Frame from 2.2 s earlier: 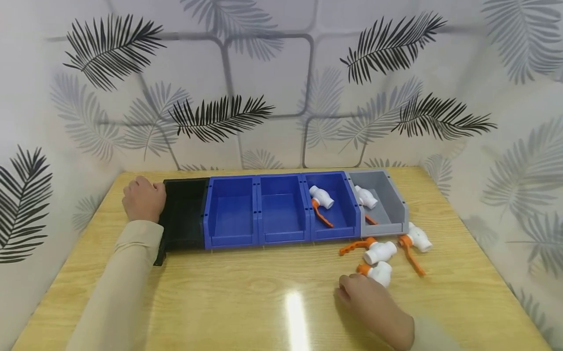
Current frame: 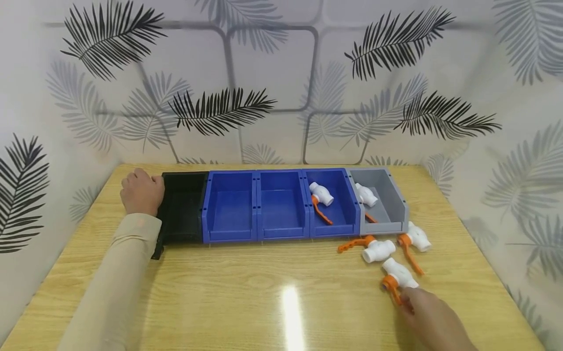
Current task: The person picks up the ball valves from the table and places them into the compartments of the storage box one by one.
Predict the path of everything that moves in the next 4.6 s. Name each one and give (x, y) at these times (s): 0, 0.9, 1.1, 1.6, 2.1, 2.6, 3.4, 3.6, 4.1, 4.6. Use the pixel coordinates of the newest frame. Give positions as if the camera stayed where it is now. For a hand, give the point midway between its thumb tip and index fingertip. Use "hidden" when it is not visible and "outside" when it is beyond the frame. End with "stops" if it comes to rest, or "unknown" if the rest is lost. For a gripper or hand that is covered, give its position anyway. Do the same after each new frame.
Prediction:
white ball valve with orange handle: (397, 278) (373, 279) (367, 273) (354, 256) (341, 240) (320, 224) (285, 205) (280, 203) (273, 199) (273, 193)
right hand: (393, 298) (378, 299) (370, 293) (357, 277) (345, 260) (325, 243) (289, 225) (285, 222) (280, 214) (279, 208)

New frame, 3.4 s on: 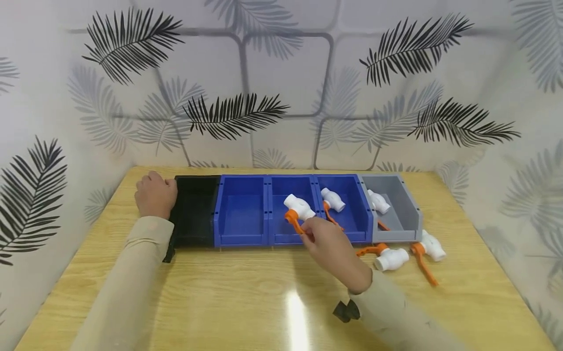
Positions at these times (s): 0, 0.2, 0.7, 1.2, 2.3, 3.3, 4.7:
white ball valve with orange handle: (297, 211) (292, 208) (285, 204) (284, 198) (284, 202) stops
right hand: (302, 231) (297, 227) (291, 219) (290, 212) (289, 216) (288, 219) (340, 179)

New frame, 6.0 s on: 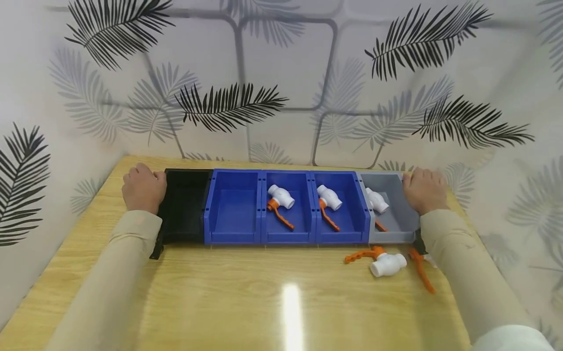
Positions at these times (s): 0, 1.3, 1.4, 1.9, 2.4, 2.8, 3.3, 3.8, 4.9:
white ball valve with orange handle: (384, 261) (384, 261) (384, 261) (384, 261) (384, 261) (383, 263) (363, 271) (344, 280) (247, 200)
left hand: (163, 176) (237, 171) (269, 192) (343, 257) (353, 251) (356, 252) (341, 263) (319, 268) (236, 205)

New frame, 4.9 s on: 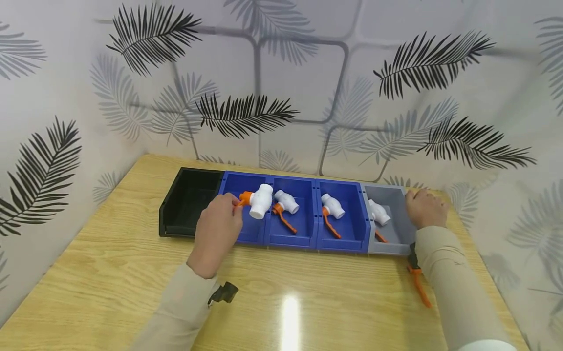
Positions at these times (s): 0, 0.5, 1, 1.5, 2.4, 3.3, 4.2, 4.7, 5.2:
white ball valve with orange handle: (257, 201) (246, 199) (252, 199) (250, 201) (246, 201) stops
left hand: (246, 206) (238, 201) (248, 198) (249, 201) (245, 206) (248, 203) (354, 267) (392, 299) (405, 296)

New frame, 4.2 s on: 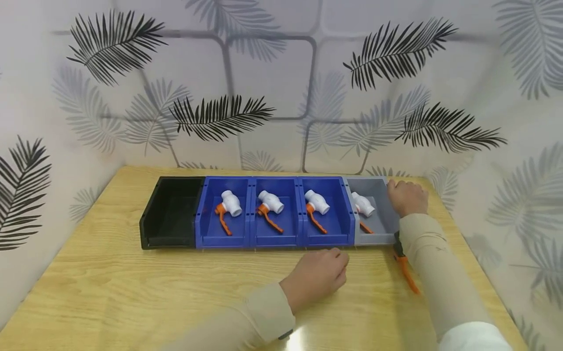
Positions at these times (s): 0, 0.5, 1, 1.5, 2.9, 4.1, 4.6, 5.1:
white ball valve with orange handle: (405, 266) (405, 266) (405, 266) (406, 266) (373, 277) (286, 282) (238, 279) (208, 263)
left hand: (339, 261) (378, 290) (392, 286) (400, 282) (356, 273) (267, 278) (223, 277) (197, 271)

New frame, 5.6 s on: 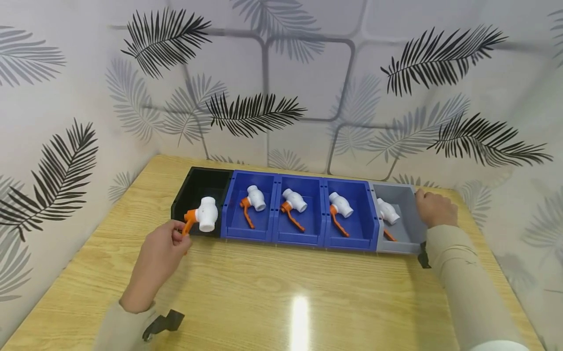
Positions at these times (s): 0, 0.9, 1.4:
white ball valve with orange handle: (202, 214) (206, 188) (207, 193)
left hand: (197, 229) (204, 199) (207, 203)

